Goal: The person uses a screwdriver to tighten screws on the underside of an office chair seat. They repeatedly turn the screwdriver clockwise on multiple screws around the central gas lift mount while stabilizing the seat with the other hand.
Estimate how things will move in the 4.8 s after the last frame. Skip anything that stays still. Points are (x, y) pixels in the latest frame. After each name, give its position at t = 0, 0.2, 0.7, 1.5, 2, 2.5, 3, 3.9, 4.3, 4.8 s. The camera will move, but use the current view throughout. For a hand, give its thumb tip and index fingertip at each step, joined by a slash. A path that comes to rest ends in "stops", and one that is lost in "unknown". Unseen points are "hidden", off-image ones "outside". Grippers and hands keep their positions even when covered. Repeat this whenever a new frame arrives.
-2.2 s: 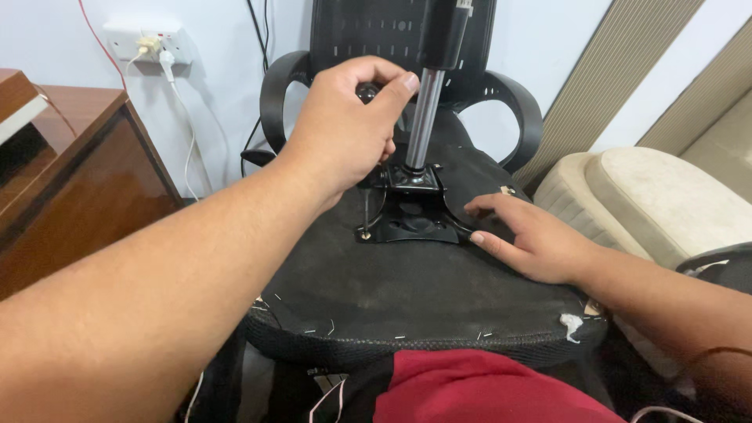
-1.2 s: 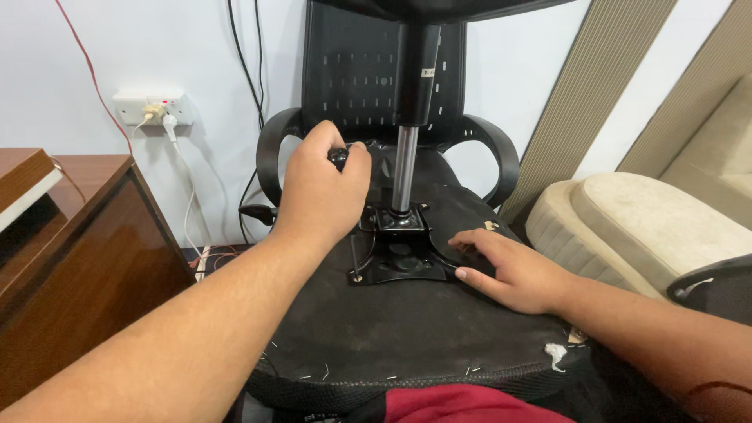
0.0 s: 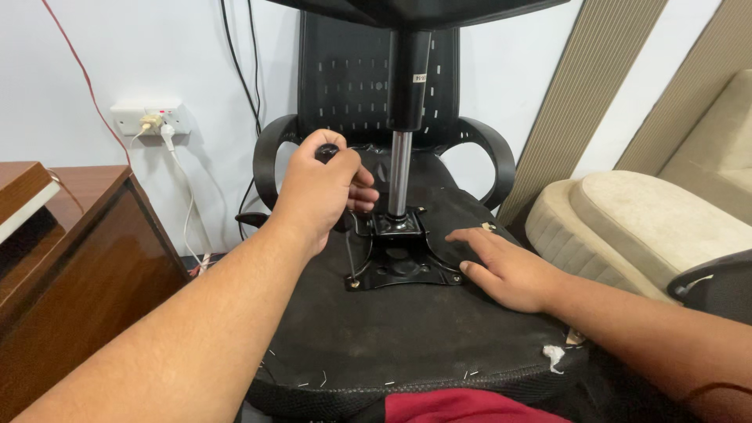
black-handled screwdriver: (342, 219) (347, 215) (361, 209) (350, 218) (362, 211) (344, 217) (358, 216) (352, 211) (333, 218) (349, 210)
left hand: (358, 157)/(351, 155) (369, 149)/(358, 154) (361, 141)/(380, 159) (380, 152)/(370, 162) (372, 145)/(373, 158) (363, 151)/(353, 163) (382, 161)/(363, 166) (368, 157)/(360, 157) (351, 147)/(337, 162) (355, 146)/(349, 152)

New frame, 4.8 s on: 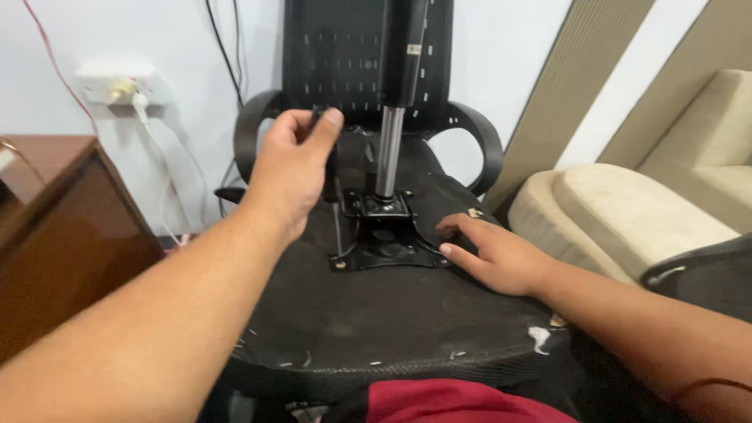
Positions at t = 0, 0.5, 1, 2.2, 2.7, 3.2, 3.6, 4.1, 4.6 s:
left hand: (338, 116)/(333, 123) (316, 104)/(315, 125) (336, 106)/(321, 123) (338, 119)/(318, 120) (327, 92)/(355, 117) (355, 114)/(339, 122) (336, 108)/(355, 113) (347, 109)/(341, 114) (321, 103)/(346, 109)

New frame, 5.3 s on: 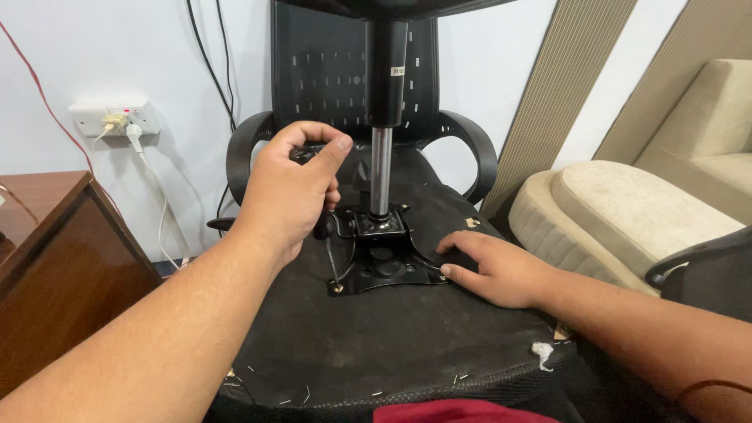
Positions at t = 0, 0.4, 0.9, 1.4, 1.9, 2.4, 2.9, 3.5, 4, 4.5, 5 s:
black-handled screwdriver: (321, 221) (345, 214) (326, 222) (337, 215) (315, 219) (330, 215) (319, 222) (328, 220) (320, 218) (326, 212) (329, 219)
left hand: (345, 143)/(342, 146) (355, 148)/(377, 147) (357, 150)/(359, 152) (341, 147)/(352, 152) (330, 138)/(321, 150) (352, 166)/(341, 163) (351, 182)/(334, 167) (353, 197)/(315, 165) (350, 148)/(368, 137) (349, 172)/(330, 140) (364, 152)/(366, 149)

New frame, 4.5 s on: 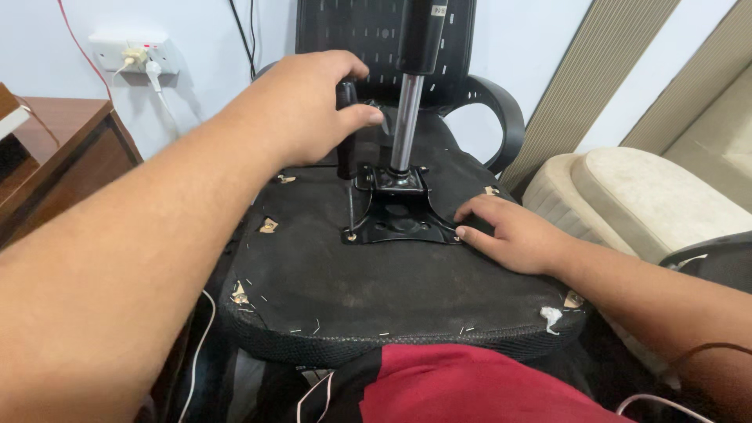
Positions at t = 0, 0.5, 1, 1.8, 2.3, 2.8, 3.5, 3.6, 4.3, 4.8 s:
black-handled screwdriver: (347, 160) (350, 166) (346, 165) (353, 159) (336, 164) (344, 153) (342, 160) (351, 175) (374, 144) (382, 163)
left hand: (375, 118)/(357, 84) (394, 96)/(395, 96) (383, 112)/(351, 92) (378, 102)/(392, 75) (377, 87)/(377, 85) (359, 116)/(359, 77) (389, 136)/(364, 117) (391, 135)/(366, 116) (405, 143)/(399, 168) (403, 198)/(386, 198)
right hand: (462, 234)/(458, 219) (461, 234)/(459, 221) (461, 235)/(459, 222) (458, 233)/(456, 220) (459, 233)/(457, 220) (459, 233)/(456, 219) (455, 231)/(451, 213) (459, 239)/(456, 212) (394, 160)/(385, 87) (381, 122)/(386, 109)

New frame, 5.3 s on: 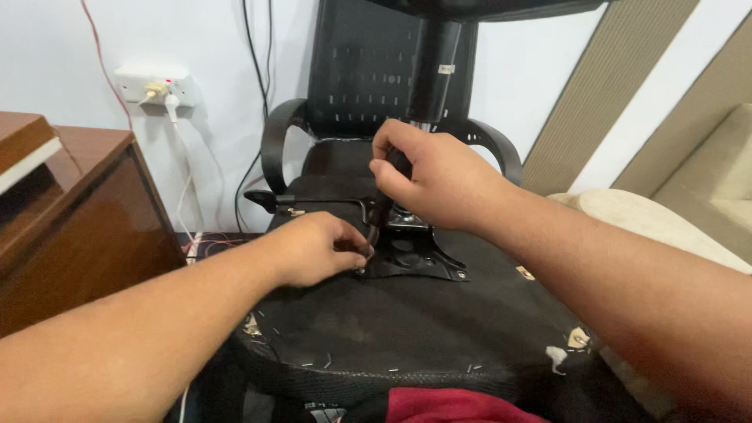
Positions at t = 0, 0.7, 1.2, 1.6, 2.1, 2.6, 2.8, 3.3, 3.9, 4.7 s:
left hand: (362, 265)/(367, 256) (361, 273)/(358, 268) (365, 277)/(359, 271) (366, 276)/(359, 270) stops
right hand: (382, 174)/(389, 163) (368, 177)/(368, 147) (361, 165)/(374, 148) (380, 174)/(379, 145) (368, 174)/(372, 145) (359, 179)/(356, 146) (348, 167)/(363, 154) (373, 164)/(378, 155) (386, 170)/(378, 150) (373, 165)/(383, 150)

